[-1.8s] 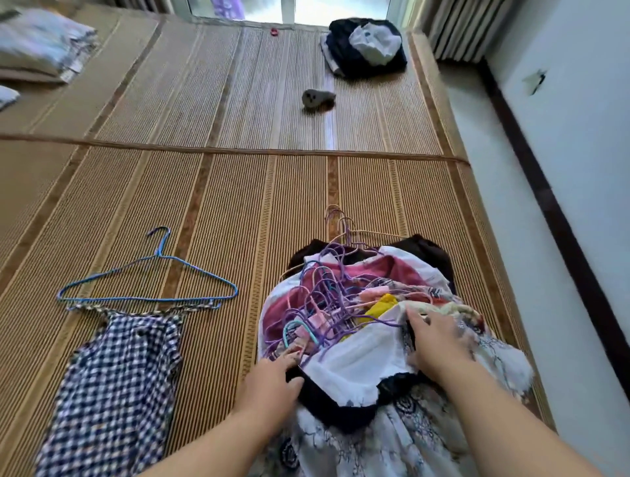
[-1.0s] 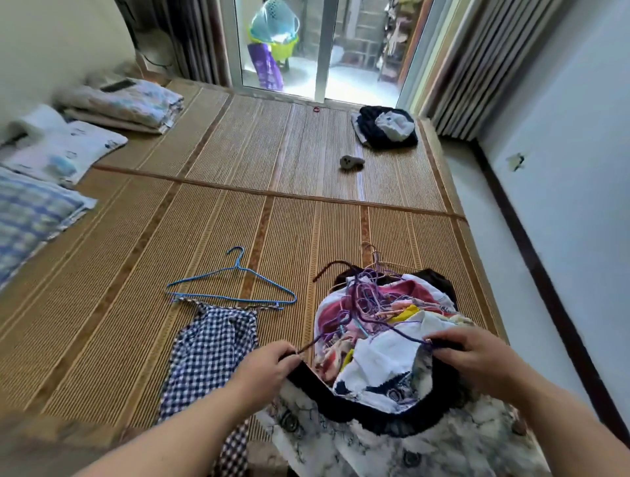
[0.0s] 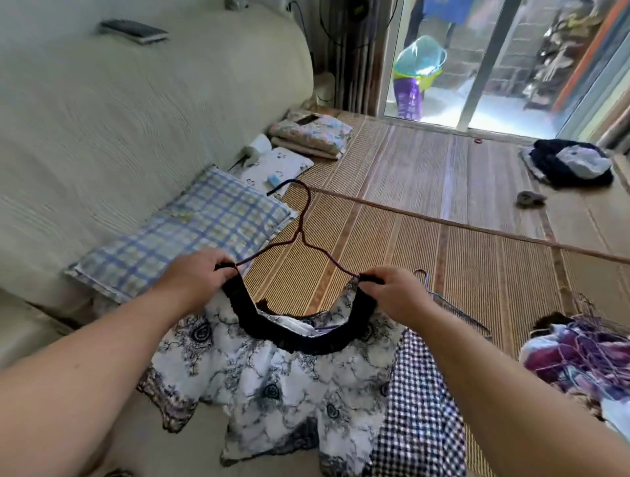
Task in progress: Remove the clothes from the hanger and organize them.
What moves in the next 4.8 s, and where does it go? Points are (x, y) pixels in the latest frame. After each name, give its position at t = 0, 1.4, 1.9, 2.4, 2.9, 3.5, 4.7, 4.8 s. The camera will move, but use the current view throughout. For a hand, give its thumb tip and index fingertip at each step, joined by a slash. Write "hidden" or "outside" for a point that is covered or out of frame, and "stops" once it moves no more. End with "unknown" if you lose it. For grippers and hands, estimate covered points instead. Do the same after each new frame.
floral blouse with black collar on hanger: (290, 388) (352, 367) stops
white collared shirt on hanger: (617, 415) (617, 415) (617, 415) outside outside outside (300, 323) (303, 322)
left hand: (235, 267)/(235, 269) (358, 298)/(354, 275) (571, 432)/(569, 393) outside/(622, 407) (624, 418)/(612, 417) (585, 357)/(584, 367) (271, 249)/(270, 254) (278, 253)/(276, 257)
right hand: (360, 281)/(356, 286) (397, 300)/(389, 277) outside/(629, 423) outside outside outside (348, 255)/(338, 258) (349, 259)/(341, 261)

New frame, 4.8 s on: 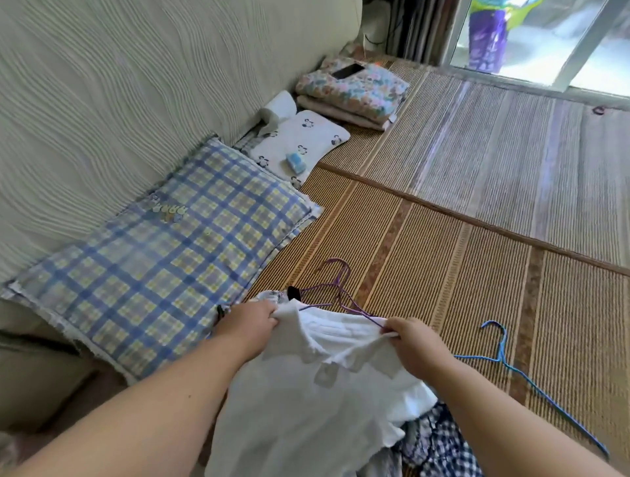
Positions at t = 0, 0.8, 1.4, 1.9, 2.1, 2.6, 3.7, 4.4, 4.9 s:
white collared shirt on hanger: (310, 403) (313, 364) stops
left hand: (275, 313)/(271, 320) (352, 399)/(356, 355) outside outside outside outside unknown
right hand: (394, 335)/(379, 337) (424, 417)/(417, 373) outside outside outside outside unknown

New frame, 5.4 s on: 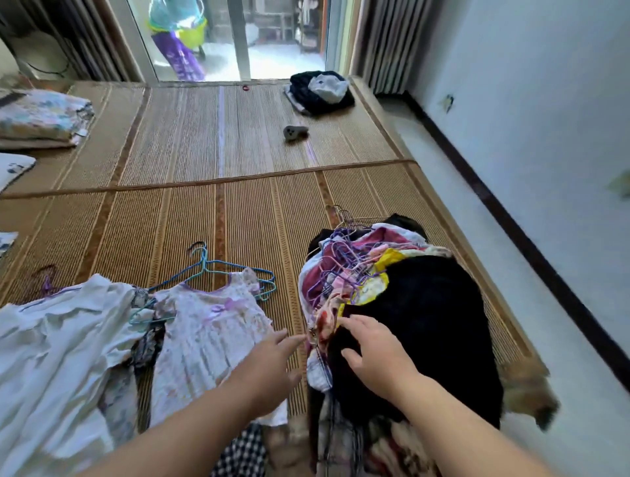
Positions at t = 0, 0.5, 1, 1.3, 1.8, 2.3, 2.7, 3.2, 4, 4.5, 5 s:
black T-shirt on hanger: (428, 334) (428, 334) (397, 338) (406, 344) (413, 308) (57, 475) outside outside (65, 378) (30, 393) (30, 393)
left hand: (303, 363)/(305, 324) (389, 349)/(373, 313) (374, 332)/(350, 311) (366, 328)/(349, 315) (339, 284)/(353, 293) outside unknown
right hand: (341, 346)/(335, 312) (441, 293)/(430, 268) (409, 288)/(397, 256) (419, 282)/(409, 271) (451, 227)/(435, 213) (26, 332)/outside outside outside (42, 301)/(46, 280) (83, 367)/(78, 328) (399, 369)/(395, 329)

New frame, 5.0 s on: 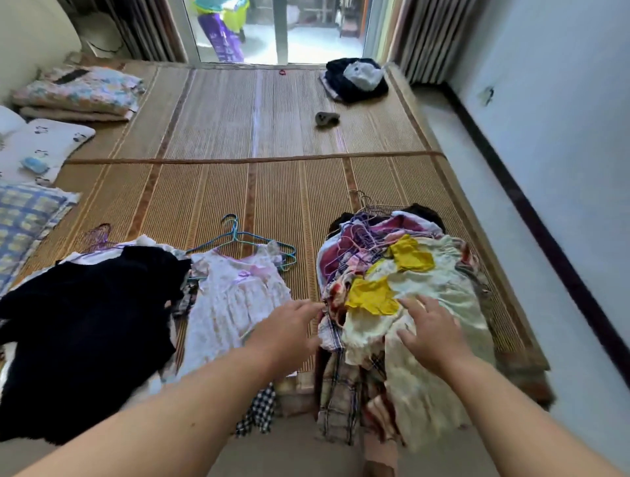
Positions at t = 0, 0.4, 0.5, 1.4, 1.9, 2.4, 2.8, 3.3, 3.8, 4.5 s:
pale green dress with yellow collar on hanger: (418, 325) (418, 325) (418, 325) (430, 295) (343, 300) (210, 334) (241, 305) (249, 294) (244, 305) (244, 305)
taupe tank top on hanger: hidden hidden hidden hidden (426, 268) (426, 268) (426, 268) (426, 268) (426, 268) (438, 314)
left hand: (321, 331)/(325, 295) (393, 295)/(379, 273) (390, 290)/(376, 271) (365, 251)/(365, 256) (226, 217)/(227, 234) (137, 269)/(136, 282) (195, 251)/(191, 259) (221, 250)/(211, 236) (269, 280)/(267, 256) (379, 279)/(368, 261)
right hand: (396, 327)/(397, 295) (432, 274)/(425, 251) (420, 267)/(413, 246) (429, 222)/(422, 221) (385, 178)/(382, 179) (244, 254)/(248, 260) (272, 244)/(274, 249) (264, 254)/(263, 229) (302, 274)/(294, 251) (435, 264)/(424, 247)

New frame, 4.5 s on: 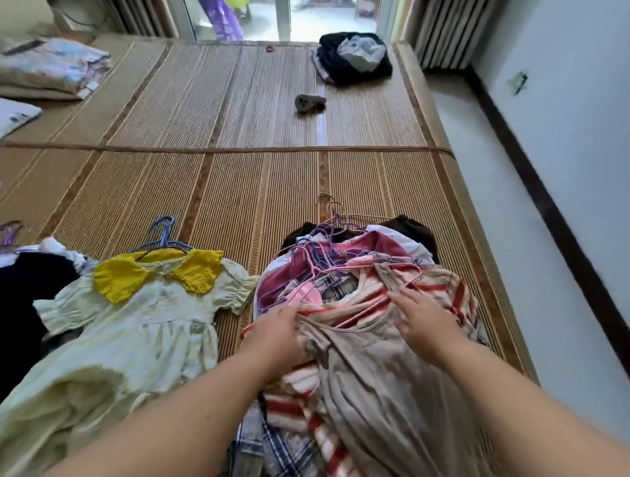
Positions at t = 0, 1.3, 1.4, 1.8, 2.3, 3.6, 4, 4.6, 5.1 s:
taupe tank top on hanger: (394, 393) (251, 449) outside hidden hidden outside outside stops
left hand: (307, 334)/(301, 302) outside outside unknown
right hand: (397, 317)/(385, 286) (207, 227)/(218, 232) outside unknown

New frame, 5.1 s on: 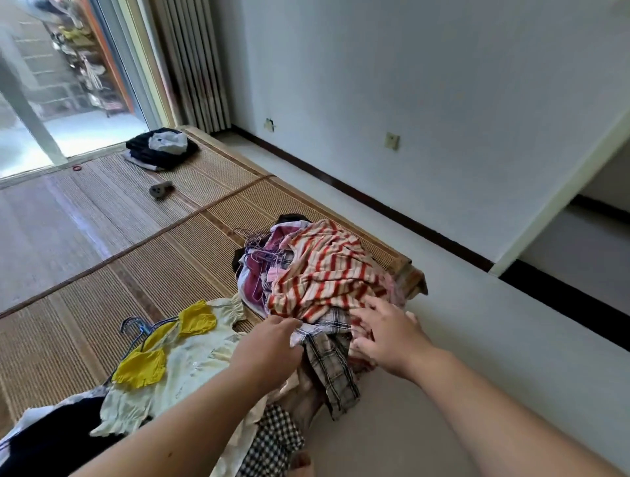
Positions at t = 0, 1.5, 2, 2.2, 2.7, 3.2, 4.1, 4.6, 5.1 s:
red and cream striped shirt on hanger: (330, 270) (319, 275) (323, 248) (327, 221) (326, 221) (242, 377) outside outside outside
left hand: (302, 340)/(304, 313) (291, 279)/(275, 275) (287, 238)/(288, 233) (294, 209)/(284, 208) (252, 220)/(264, 226) outside outside outside outside
right hand: (352, 334)/(349, 303) (296, 246)/(283, 233) (306, 203)/(312, 206) (307, 171)/(315, 172) (277, 155)/(281, 159) (121, 257)/(131, 264) outside outside (21, 430)/outside

